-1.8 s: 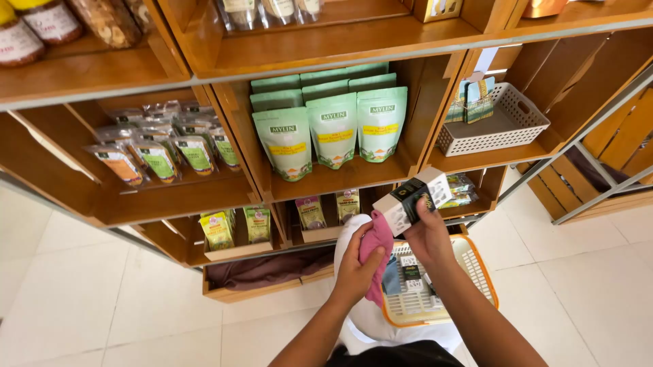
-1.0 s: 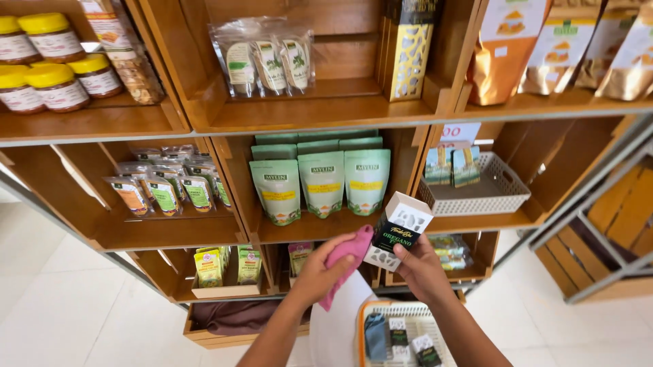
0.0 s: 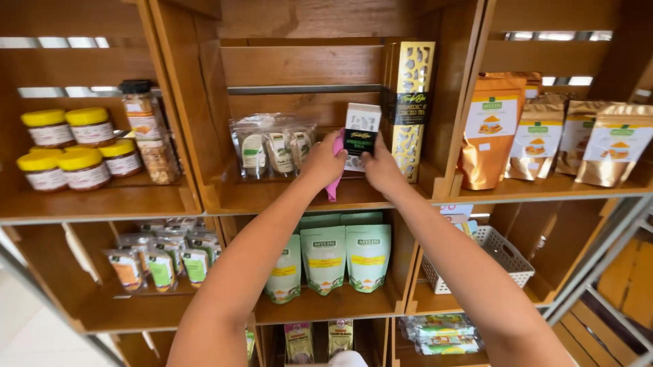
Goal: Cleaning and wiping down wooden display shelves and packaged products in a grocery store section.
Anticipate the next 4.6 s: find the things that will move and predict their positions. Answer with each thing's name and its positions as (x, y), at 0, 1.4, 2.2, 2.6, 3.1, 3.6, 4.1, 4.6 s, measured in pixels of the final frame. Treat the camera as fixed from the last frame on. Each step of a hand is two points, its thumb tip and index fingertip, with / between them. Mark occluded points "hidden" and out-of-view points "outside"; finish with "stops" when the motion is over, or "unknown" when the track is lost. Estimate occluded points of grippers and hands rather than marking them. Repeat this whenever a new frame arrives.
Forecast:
pink cloth: (336, 163) (347, 148) outside outside outside outside outside outside
white and black oregano tea box: (360, 138) (364, 140) (405, 165) stops
left hand: (344, 152)/(337, 131) (349, 151)/(353, 131) outside/(399, 354) outside outside outside outside outside
right hand: (365, 151)/(374, 126) (371, 171)/(375, 146) outside outside outside outside outside outside

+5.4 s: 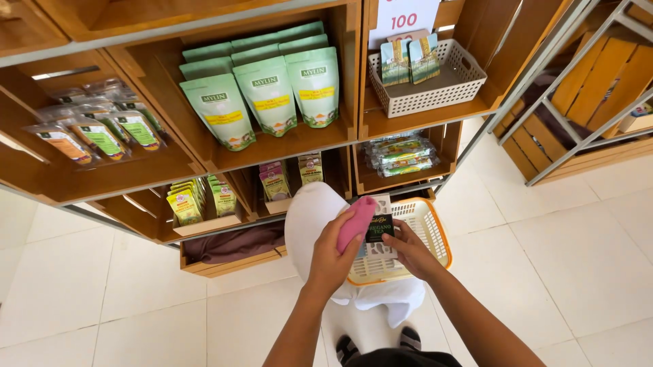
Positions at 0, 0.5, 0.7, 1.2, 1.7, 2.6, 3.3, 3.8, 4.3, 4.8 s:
pink cloth: (356, 221) (358, 226) (340, 221) (379, 230) (372, 173) (289, 131) (302, 149) (284, 189) (288, 177) (320, 154)
white and black oregano tea box: (379, 225) (366, 252) (364, 242) (381, 189) (397, 163) (352, 167) (312, 169) (282, 155) (288, 176) (358, 168)
left hand: (358, 235)/(351, 211) (351, 240)/(349, 208) (343, 235)/(338, 207) (375, 246)/(376, 217) (379, 188)/(370, 162) (294, 133)/(286, 111) (305, 171)/(304, 145) (279, 202)/(276, 177) (288, 183)/(285, 158) (326, 150)/(324, 130)
right hand: (385, 236)/(384, 221) (376, 245)/(377, 225) (375, 239)/(376, 224) (393, 186)/(374, 192) (403, 152)/(375, 165) (364, 170)/(346, 165) (340, 161)/(319, 167) (329, 167)/(308, 178) (329, 169)/(311, 176) (378, 181)/(350, 178)

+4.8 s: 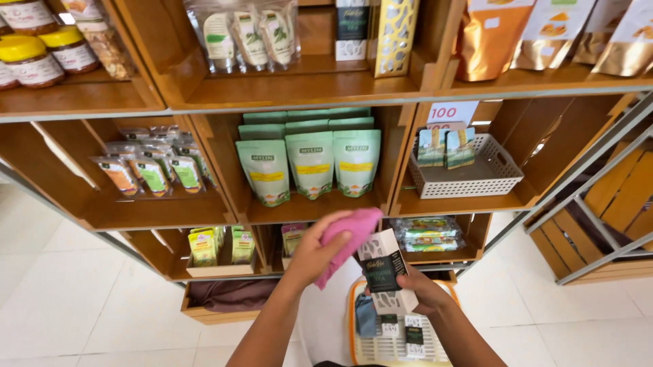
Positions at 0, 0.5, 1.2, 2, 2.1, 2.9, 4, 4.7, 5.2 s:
pink cloth: (347, 239) (376, 231) (319, 43) hidden hidden (316, 31) (313, 26) (307, 28) (314, 72)
white and black oregano tea box: (351, 24) (351, 24) (351, 24) outside outside outside stops
white and black oregano tea box: (386, 272) (416, 197) (365, 30) (318, 16) (316, 5) (334, 17) (328, 18) (327, 17) (339, 25)
left hand: (353, 237)/(354, 216) (377, 252)/(377, 228) (315, 28)/(319, 21) outside outside (332, 4)/outside outside outside (324, 41)/(327, 29)
right hand: (400, 273)/(371, 261) (426, 202)/(395, 192) (367, 53)/(378, 30) (349, 51)/outside (339, 53)/(321, 16) (339, 63)/(340, 43) (330, 61)/(329, 48) (333, 57)/(332, 44) (341, 60)/(337, 47)

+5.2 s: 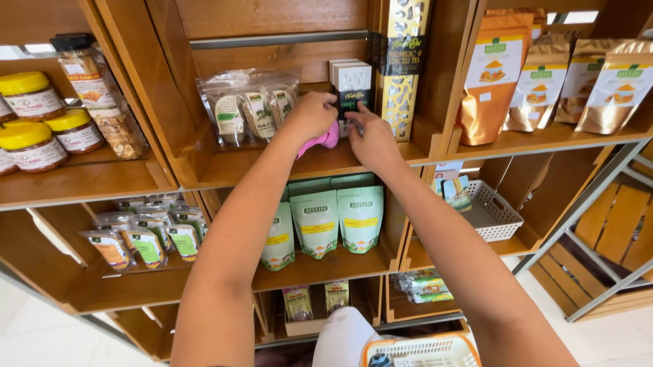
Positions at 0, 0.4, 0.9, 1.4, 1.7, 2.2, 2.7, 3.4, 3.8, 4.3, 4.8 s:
pink cloth: (323, 139) (349, 147) (364, 211) (409, 287) (437, 318) outside outside outside outside outside outside
white and black oregano tea box: (353, 99) (368, 96) (397, 119) (397, 119) hidden hidden hidden hidden hidden hidden hidden
left hand: (334, 110)/(335, 98) (348, 122)/(350, 102) (361, 192)/(355, 169) (414, 271)/(405, 246) (443, 326)/(439, 299) outside/(448, 351) outside outside outside outside outside
right hand: (353, 128)/(348, 116) (357, 131)/(351, 119) (397, 158)/(387, 151) (427, 269)/(394, 264) (447, 332)/(412, 336) outside outside outside outside outside outside

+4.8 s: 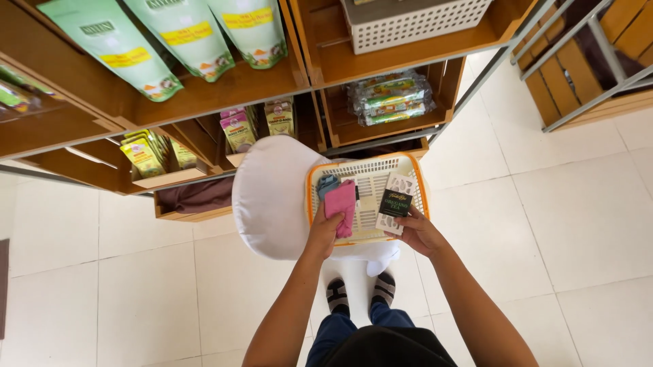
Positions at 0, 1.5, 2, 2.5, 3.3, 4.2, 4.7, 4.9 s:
pink cloth: (340, 206) (365, 174) (309, 222) (251, 221) (123, 183) (216, 230) (232, 198) (279, 225)
white and black oregano tea box: (395, 204) (375, 188) (335, 159) (289, 157) (221, 208) (273, 191) (304, 182) (314, 152)
left hand: (342, 214)/(338, 193) (338, 205)/(354, 173) (280, 240)/(308, 227) (235, 242)/(249, 219) (130, 211)/(105, 181) (198, 243)/(206, 228) (216, 221)/(220, 196) (256, 237)/(272, 226)
right hand: (396, 219)/(392, 200) (390, 180)/(378, 174) (353, 158)/(329, 164) (320, 160)/(288, 169) (238, 202)/(212, 199) (294, 194)/(277, 187) (338, 162)/(292, 174) (335, 146)/(295, 167)

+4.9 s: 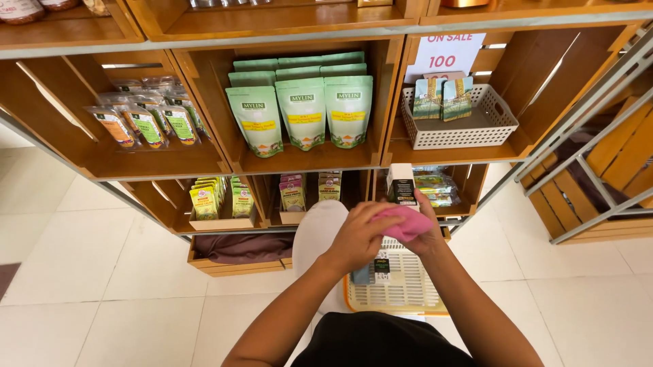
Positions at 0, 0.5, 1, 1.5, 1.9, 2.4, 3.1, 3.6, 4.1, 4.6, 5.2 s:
pink cloth: (402, 222) (380, 174) (325, 130) (262, 43) outside outside outside outside outside outside outside
white and black oregano tea box: (402, 192) (398, 189) (377, 148) (360, 46) outside outside outside outside outside outside outside
left hand: (379, 232)/(400, 221) (366, 194)/(379, 170) (306, 143)/(317, 120) (262, 68)/(251, 27) outside outside outside outside outside outside outside
right hand: (419, 188)/(384, 201) (420, 180)/(389, 184) (385, 142)/(373, 140) (359, 61)/(370, 34) outside outside outside outside outside outside outside

